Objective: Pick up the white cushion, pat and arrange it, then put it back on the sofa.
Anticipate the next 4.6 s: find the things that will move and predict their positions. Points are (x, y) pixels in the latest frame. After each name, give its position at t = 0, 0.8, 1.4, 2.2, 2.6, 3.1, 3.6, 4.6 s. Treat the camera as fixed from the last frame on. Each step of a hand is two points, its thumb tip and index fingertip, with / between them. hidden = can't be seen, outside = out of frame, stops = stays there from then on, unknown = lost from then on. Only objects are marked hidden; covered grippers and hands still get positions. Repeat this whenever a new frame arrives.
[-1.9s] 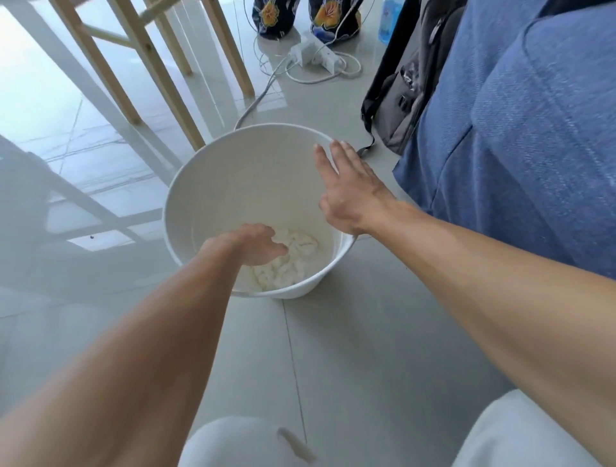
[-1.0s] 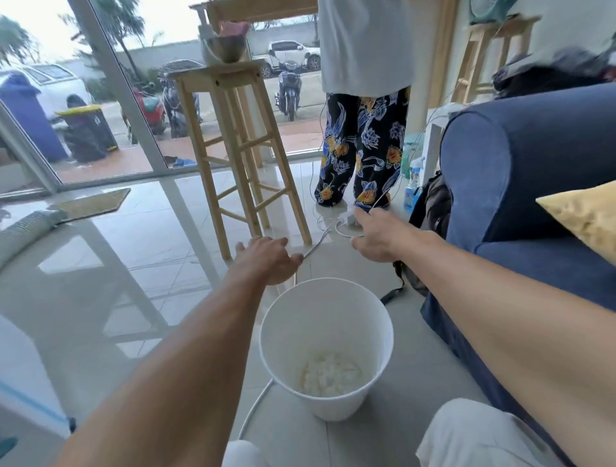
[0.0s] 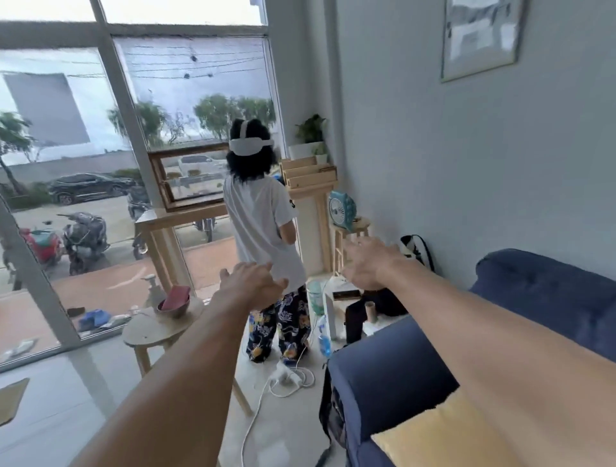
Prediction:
left hand: (288, 278)/(271, 259) outside unknown

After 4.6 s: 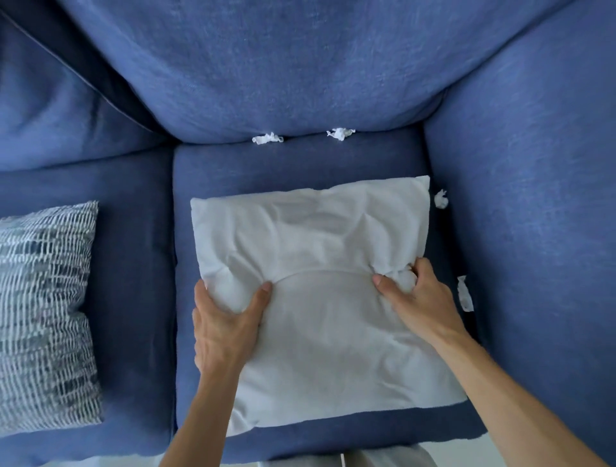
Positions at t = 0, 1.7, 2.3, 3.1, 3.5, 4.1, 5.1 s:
white cushion: (322, 303) (324, 278) (324, 278) (324, 278) (324, 278) (324, 278) hidden
crumpled white tissue: (268, 139) hidden hidden hidden (253, 123) hidden hidden
crumpled white tissue: (340, 133) hidden hidden (323, 151) (351, 102) hidden hidden
left hand: (270, 279)/(207, 274) (297, 175)/(289, 129) (294, 180)/(287, 135) (258, 157)/(270, 151) (239, 121)/(259, 113) unknown
right hand: (375, 275)/(396, 271) (314, 178)/(316, 123) (306, 180)/(302, 135) (333, 153)/(318, 154) (370, 103)/(347, 109) unknown

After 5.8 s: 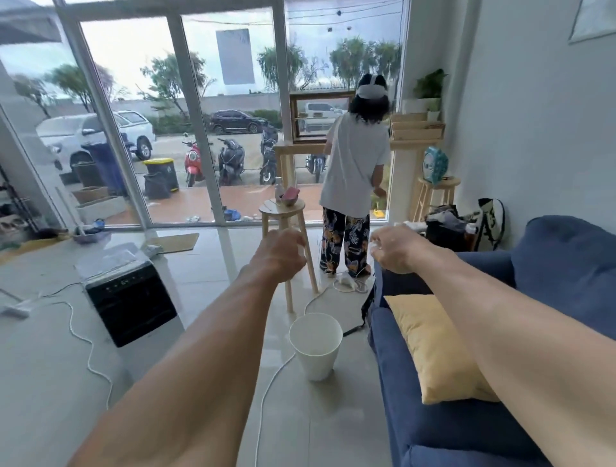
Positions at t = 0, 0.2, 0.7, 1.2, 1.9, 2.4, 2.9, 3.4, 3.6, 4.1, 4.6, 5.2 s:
crumpled white tissue: hidden hidden hidden hidden (308, 293) (306, 315) (300, 338) (305, 338) hidden hidden hidden hidden
crumpled white tissue: (373, 247) (367, 227) (338, 193) (336, 219) (336, 289) (332, 310) (317, 337) hidden hidden hidden hidden hidden
left hand: (299, 253)/(306, 244) (301, 236)/(305, 232) (295, 196)/(297, 195) (307, 221)/(310, 220) (306, 293)/(309, 291) (305, 316)/(307, 314) (301, 338)/(302, 335) (307, 340)/(308, 335) (308, 340)/(311, 336) (317, 364)/(312, 363) (316, 344)/(311, 341) (310, 312)/(302, 302)
right hand: (374, 248)/(374, 245) (369, 226)/(367, 228) (339, 191)/(337, 192) (337, 214)/(336, 216) (337, 289)/(335, 286) (333, 310)/(333, 309) (318, 337)/(315, 332) (326, 336)/(328, 322) (327, 338)/(331, 324) (328, 339)/(333, 324) (329, 337)/(332, 325) (322, 307)/(326, 295)

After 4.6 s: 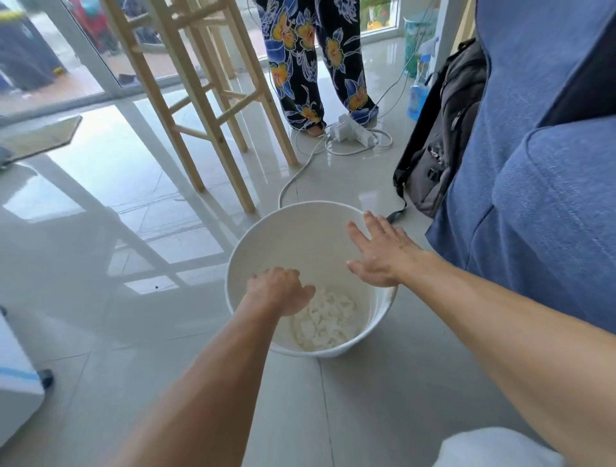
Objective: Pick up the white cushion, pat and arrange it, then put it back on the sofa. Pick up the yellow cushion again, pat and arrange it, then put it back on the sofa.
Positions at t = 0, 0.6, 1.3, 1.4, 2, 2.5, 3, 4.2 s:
left hand: (312, 282)/(296, 270) (263, 190)/(226, 157) unknown
right hand: (348, 256)/(350, 217) (309, 159)/(316, 107) unknown

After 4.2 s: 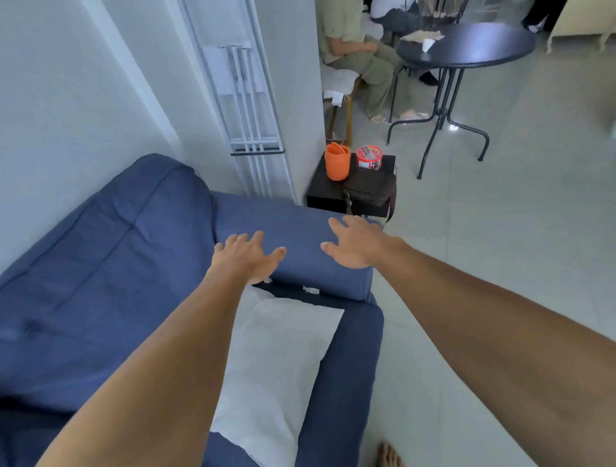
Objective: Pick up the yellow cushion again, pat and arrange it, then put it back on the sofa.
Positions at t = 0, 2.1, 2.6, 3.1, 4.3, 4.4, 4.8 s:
crumpled white tissue: (267, 280) hidden hidden hidden (219, 232) (194, 211) (3, 156)
crumpled white tissue: (311, 290) hidden hidden hidden (280, 212) (265, 183) (150, 74)
right hand: (324, 242)/(333, 216) (296, 320)/(311, 299) unknown

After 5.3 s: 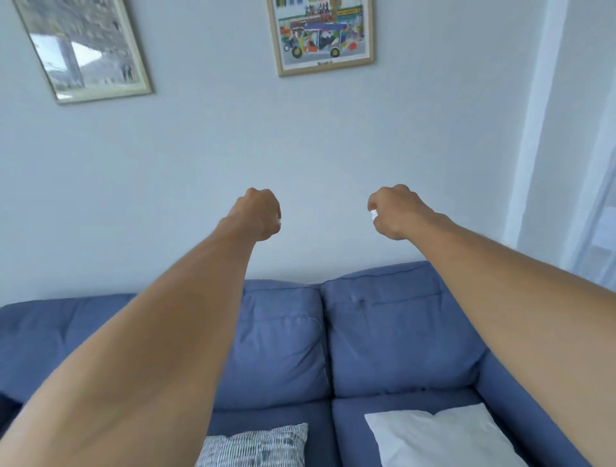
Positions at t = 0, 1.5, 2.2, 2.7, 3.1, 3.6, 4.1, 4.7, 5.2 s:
crumpled white tissue: (373, 215) outside hidden hidden hidden hidden hidden hidden hidden
right hand: (391, 217)/(380, 214) outside unknown

